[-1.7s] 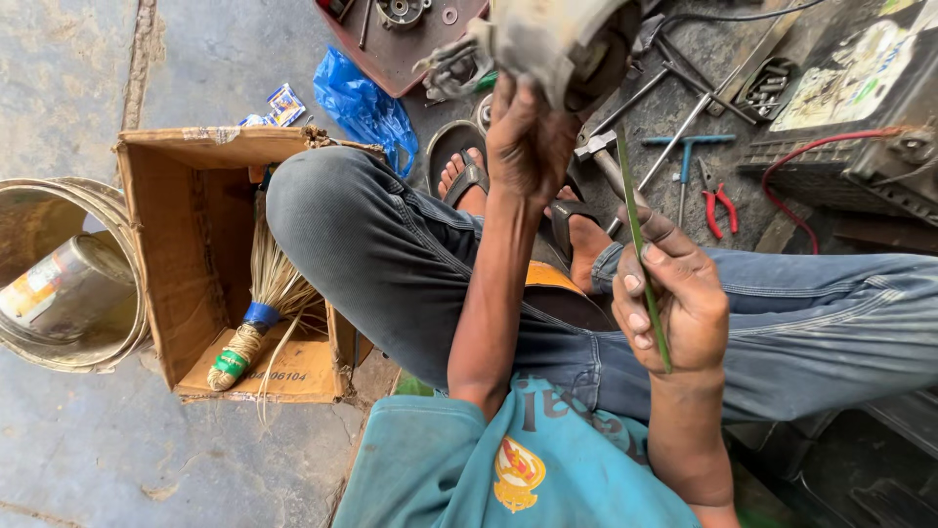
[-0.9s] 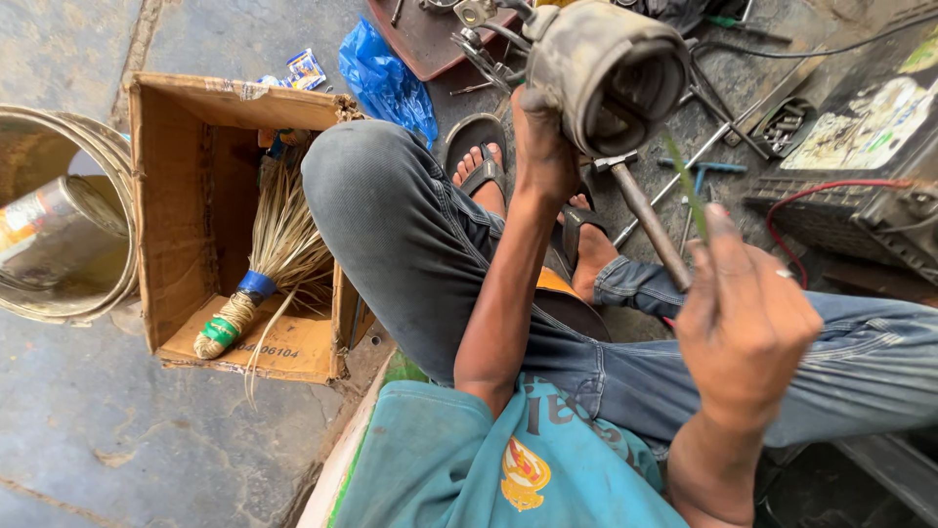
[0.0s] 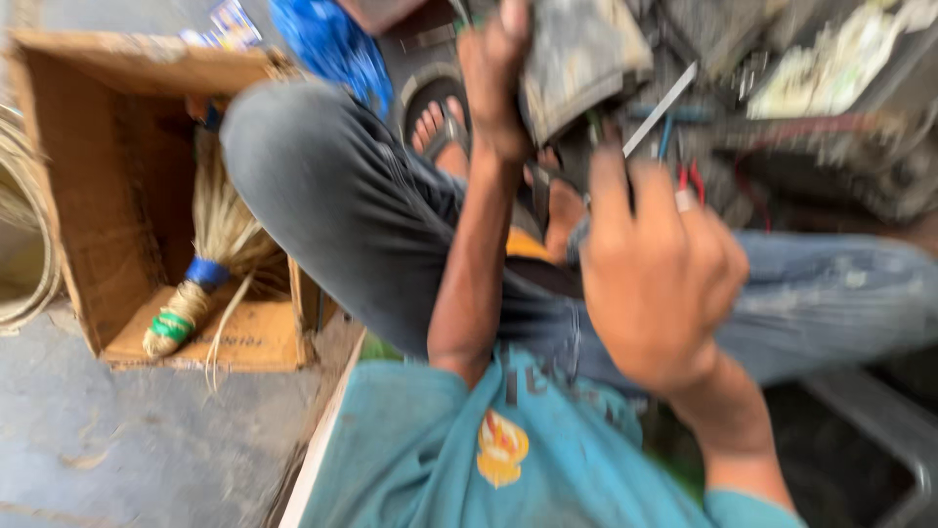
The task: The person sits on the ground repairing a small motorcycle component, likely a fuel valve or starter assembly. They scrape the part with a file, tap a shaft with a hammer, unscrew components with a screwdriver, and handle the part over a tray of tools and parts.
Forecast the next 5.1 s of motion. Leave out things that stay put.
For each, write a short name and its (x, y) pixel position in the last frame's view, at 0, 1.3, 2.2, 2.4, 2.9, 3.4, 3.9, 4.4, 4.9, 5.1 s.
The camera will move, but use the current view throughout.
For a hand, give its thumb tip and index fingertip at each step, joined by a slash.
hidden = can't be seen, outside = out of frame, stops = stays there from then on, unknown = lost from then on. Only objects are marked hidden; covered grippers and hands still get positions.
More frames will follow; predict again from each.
cylindrical metal motor housing with brush holder: (575, 62) (538, 47) (502, 46) (513, 48) (511, 43) (498, 5) (528, 32) (534, 94) (607, 183) (602, 191)
green hacksaw blade: (598, 135) hidden (552, 115) (557, 115) (532, 115) (603, 188) (766, 150) (688, 139) (625, 129) (651, 132)
left hand: (513, 46)/(523, 40) (469, 4)/outside (415, 15)/outside (433, 18)/outside (427, 5)/outside outside (493, 17)/outside (545, 124)/(508, 11) (650, 218)/(652, 120) (635, 223)/(602, 92)
right hand: (581, 192)/(605, 149) (578, 215)/(574, 145) (566, 179)/(576, 127) (567, 195)/(572, 141) (546, 159)/(543, 108) (621, 230)/(627, 191) (759, 198)/(768, 174) (621, 163)/(623, 130) (635, 202)/(619, 152) (601, 262)/(621, 156)

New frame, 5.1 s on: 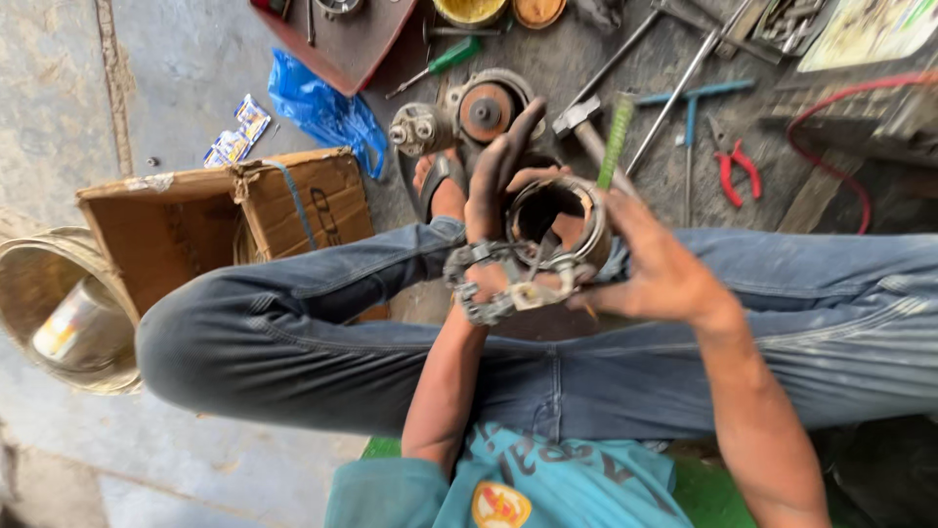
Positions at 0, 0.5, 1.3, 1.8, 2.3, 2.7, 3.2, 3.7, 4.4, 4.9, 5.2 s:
cylindrical metal motor housing with brush holder: (557, 229) (543, 229) outside outside outside outside outside outside hidden hidden hidden
green hacksaw blade: (613, 150) (612, 150) (669, 173) (629, 177) (628, 170) (633, 153) (623, 140) (674, 125) (667, 128) (666, 134) (663, 112)
starter motor drive assembly with armature: (472, 116) (472, 116) (472, 116) (472, 116) (473, 116) (483, 108) (481, 94) (500, 82) (550, 68) (562, 68) (561, 72)
left hand: (582, 271)/(503, 140) (532, 268)/(448, 100) outside outside (434, 151)/(465, 139) (449, 149)/(482, 142) (481, 138)/(483, 124) (472, 105)/(459, 65) (507, 120)/(502, 43) (521, 113)/(516, 27) (544, 113)/(521, 50)
right hand: (577, 302)/(578, 185) (541, 283)/(580, 191) (640, 198)/(648, 175) (596, 219)/(606, 179) (599, 209)/(607, 183) (599, 189)/(613, 176) (593, 175)/(605, 164) (651, 143)/(659, 133) (641, 145)/(650, 136) (647, 160)/(643, 144) (659, 155)/(642, 139)

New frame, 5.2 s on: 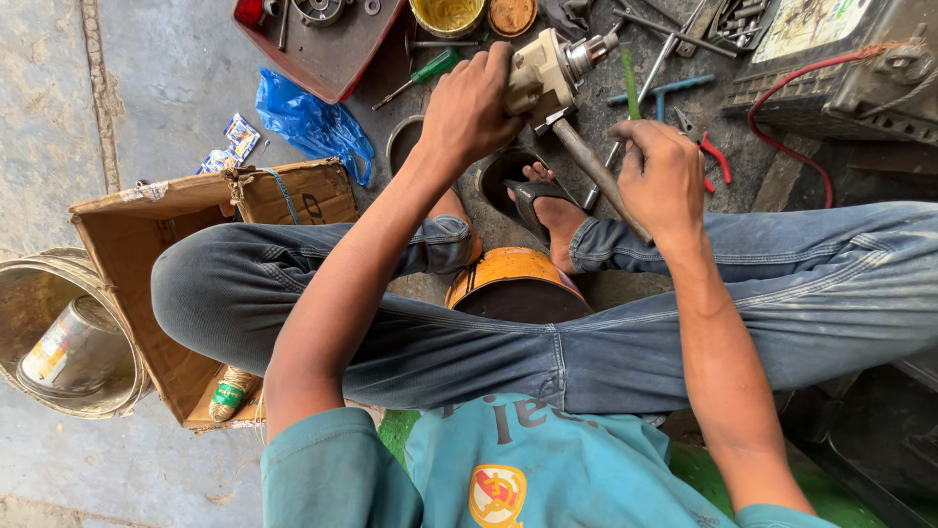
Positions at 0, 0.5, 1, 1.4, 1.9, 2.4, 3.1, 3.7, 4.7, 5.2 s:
green hacksaw blade: (633, 106) (666, 84) (660, 83) (631, 91) (627, 94) (624, 117) (546, 61) stops
starter motor drive assembly with armature: (539, 76) (552, 41) (515, 87) (520, 99) (523, 98) (515, 100) (511, 104) (514, 111) (517, 118) (519, 119)
left hand: (525, 116)/(501, 60) (528, 88)/(515, 29) (471, 122)/(458, 64) (465, 127)/(457, 80) (493, 130)/(468, 82) (493, 130)/(466, 83) (485, 136)/(472, 84) (490, 145)/(478, 90) (473, 159)/(479, 100) (473, 158)/(480, 99)
right hand: (633, 145)/(616, 131) (659, 126)/(645, 111) (647, 129)/(637, 118) (624, 137)/(614, 126) (622, 139)/(612, 129) (618, 127)/(636, 58) (629, 120)/(635, 108) (573, 42)/(595, 52) unknown

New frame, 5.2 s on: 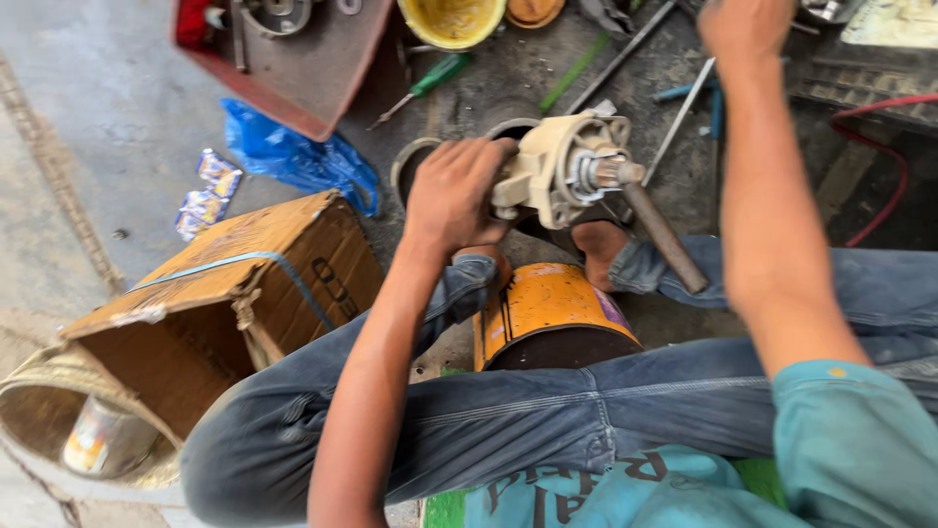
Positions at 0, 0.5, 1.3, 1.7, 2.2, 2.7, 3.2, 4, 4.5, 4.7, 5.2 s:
starter motor drive assembly with armature: (560, 170) (566, 156) (567, 120) (562, 120) (568, 115) (566, 106) (560, 106) (547, 94) (549, 96) stops
T-handle socket wrench: (621, 56) (631, 74) (664, 136) (637, 169) (642, 128) (643, 23) (605, 54) (570, 75) (570, 89) (568, 87) (560, 99)
left hand: (503, 211)/(511, 150) (515, 196)/(517, 132) (520, 146)/(507, 87) (523, 146)/(505, 84) (519, 143)/(503, 86) (536, 143)/(507, 73) (516, 135)/(495, 83) (522, 139)/(516, 36) (519, 130)/(522, 60) (515, 140)/(521, 66) (500, 133)/(524, 72)

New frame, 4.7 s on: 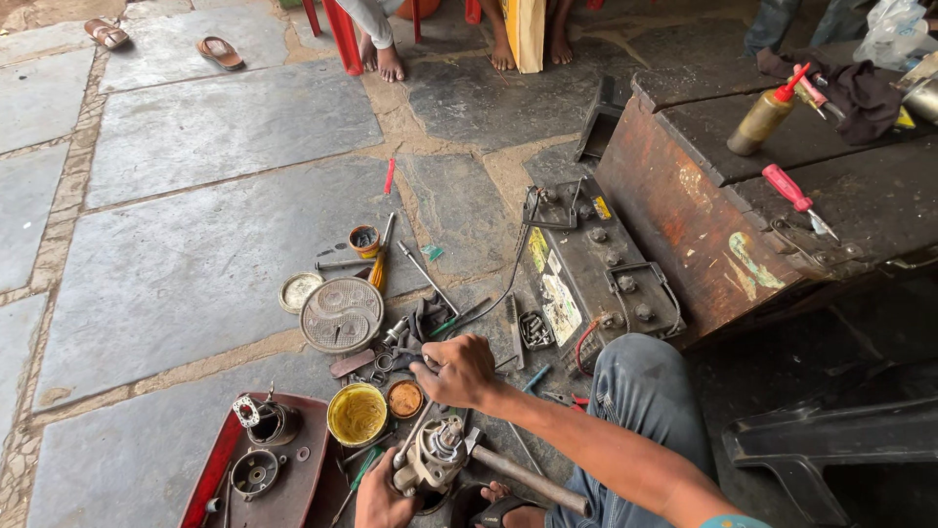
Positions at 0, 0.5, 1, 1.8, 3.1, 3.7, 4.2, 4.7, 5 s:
T-handle socket wrench: (416, 425) (413, 430) (414, 424) (406, 428) (414, 434) (419, 431) (418, 434) (413, 415) (396, 426)
left hand: (427, 489)/(412, 445) (417, 491)/(417, 449) (417, 492)/(403, 460) (435, 498)/(392, 476) (429, 501)/(398, 481) (432, 498)/(401, 486) (428, 494)/(396, 459) (411, 467)/(390, 435) (402, 467)/(390, 451)
right hand: (418, 365)/(442, 371) (421, 392)/(443, 393) (411, 375)/(427, 380) (399, 329)/(407, 367) (419, 374)/(405, 388) (412, 361)/(394, 361) (423, 347)/(415, 375) (412, 378)/(387, 386) (369, 372)/(368, 347)

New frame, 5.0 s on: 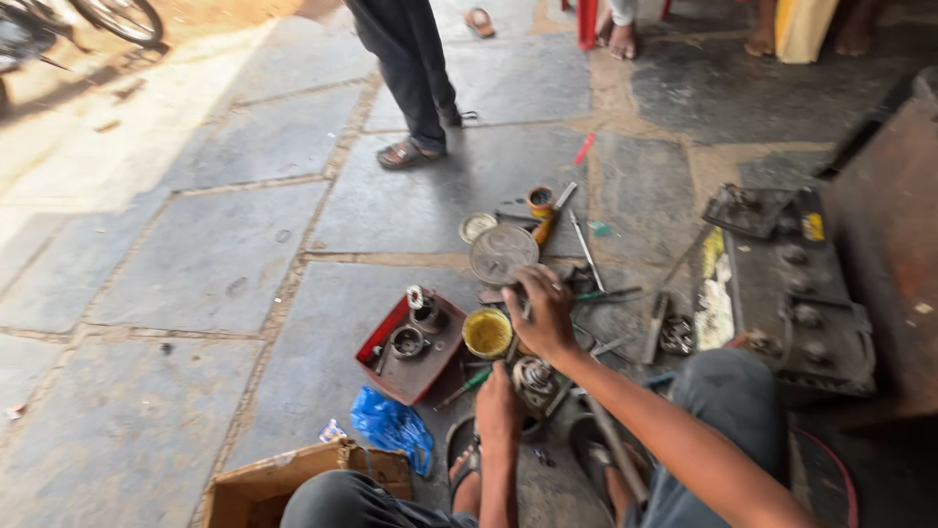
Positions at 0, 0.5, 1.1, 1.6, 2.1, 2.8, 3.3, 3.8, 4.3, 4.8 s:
T-handle socket wrench: (514, 340) (518, 340) (532, 342) (541, 335) (535, 328) (528, 342) (521, 348) (526, 336) (527, 343) (526, 344)
hammer: (616, 443) (616, 443) (616, 443) (607, 429) (618, 395) (633, 396) (644, 397) stops
left hand: (509, 385)/(505, 369) (512, 380)/(504, 371) (513, 393)/(511, 382) (519, 391)/(512, 380) (512, 384)/(508, 378) (509, 391)/(504, 374) (509, 391)/(488, 343) (525, 386)/(495, 340) (506, 398)/(499, 350) (517, 387)/(498, 348)
right hand: (509, 291)/(514, 272) (528, 298)/(519, 298) (561, 446)/(560, 435) (615, 493)/(619, 476) (555, 363)/(553, 341) (527, 317)/(521, 322) (513, 324)/(511, 331) (508, 326)/(507, 329) stops

